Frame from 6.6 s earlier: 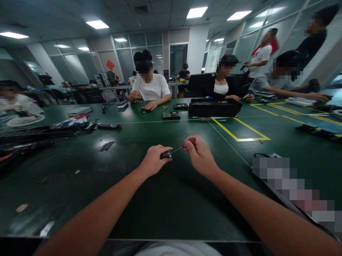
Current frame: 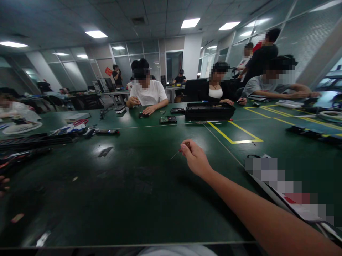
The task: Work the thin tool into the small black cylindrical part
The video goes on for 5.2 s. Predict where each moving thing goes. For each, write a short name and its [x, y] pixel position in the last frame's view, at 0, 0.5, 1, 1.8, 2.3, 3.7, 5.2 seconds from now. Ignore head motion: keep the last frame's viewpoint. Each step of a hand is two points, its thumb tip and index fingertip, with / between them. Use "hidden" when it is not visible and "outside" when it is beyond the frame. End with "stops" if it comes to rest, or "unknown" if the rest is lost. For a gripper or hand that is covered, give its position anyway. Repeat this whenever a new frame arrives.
small black cylindrical part: hidden hidden [55, 154] [165, 158] [164, 157] [163, 158] [162, 155]
right hand: [183, 145]/[181, 148] [182, 145]/[180, 148] [177, 148]/[176, 149] [189, 142]/[186, 142] [184, 145]/[182, 144] [181, 147]/[177, 146] [189, 139]/[186, 145]

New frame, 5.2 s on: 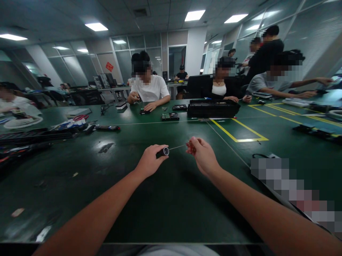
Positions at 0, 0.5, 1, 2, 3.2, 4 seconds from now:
thin red-handled screwdriver: [185, 146] [181, 148] [179, 149] [180, 150] [185, 146] [184, 144]
small black cylindrical part: [163, 152] [164, 153] [162, 153] [162, 154] [162, 153] [158, 160]
small round metal insert: [166, 151] [167, 152] [165, 152] [166, 152] [170, 159] [162, 158]
left hand: [167, 156]/[169, 146] [168, 158]/[170, 148] [166, 157]/[168, 147] [167, 158]/[169, 148] [166, 157]/[167, 148] [165, 163]/[164, 158]
right hand: [192, 137]/[189, 142] [184, 141]/[185, 150] [182, 147]/[179, 147] [184, 145]/[181, 140] [191, 138]/[188, 143] [188, 140]/[186, 141]

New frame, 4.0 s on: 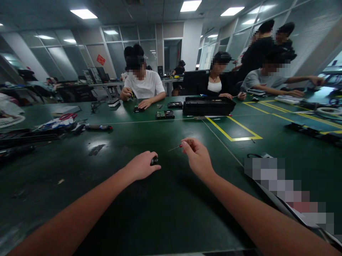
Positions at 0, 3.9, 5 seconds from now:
thin red-handled screwdriver: [179, 146] [176, 156] [176, 150]
small black cylindrical part: hidden [46, 154] [158, 156]
left hand: [160, 166]/[158, 160] [60, 152]/[65, 146] [162, 160]/[163, 152]
right hand: [183, 143]/[181, 144] [174, 148]/[175, 153] [182, 143]/[179, 145]

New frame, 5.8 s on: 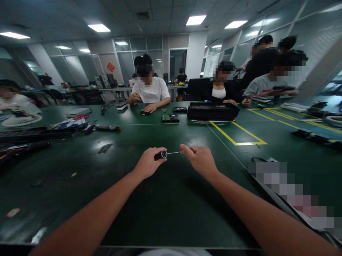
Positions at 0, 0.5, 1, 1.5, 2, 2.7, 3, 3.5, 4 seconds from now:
thin red-handled screwdriver: [178, 152] [178, 154] [179, 154] [179, 150] [182, 148] [185, 148] [187, 146] stops
small black cylindrical part: [161, 155] [160, 155] [161, 156] [162, 156] [162, 156] [160, 153] [156, 148] [171, 159] [170, 159]
small round metal insert: [164, 154] [163, 155] [164, 155] [166, 155] [166, 156] [174, 161] [174, 161] [176, 161] hidden
left hand: [165, 159]/[167, 150] [165, 159]/[167, 151] [165, 160]/[167, 151] [167, 160]/[168, 150] [167, 161]/[168, 152] [165, 157]/[165, 150] [160, 148]/[159, 142] [177, 163]/[177, 158] [176, 164]/[172, 160]
right hand: [181, 145]/[188, 161] [181, 148]/[177, 153] [184, 147]/[178, 146] [185, 143]/[182, 147] [187, 141]/[185, 145] [191, 140]/[188, 146] [193, 139]/[190, 143] stops

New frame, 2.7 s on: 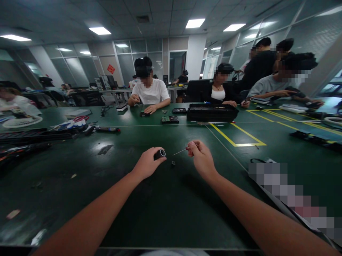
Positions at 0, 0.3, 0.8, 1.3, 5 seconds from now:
small black cylindrical part: [160, 154] [156, 149] [172, 161] [170, 161] hidden
left hand: [165, 158]/[165, 151] [160, 149]/[159, 144] [178, 165]/[177, 159] [176, 166]/[172, 162] unknown

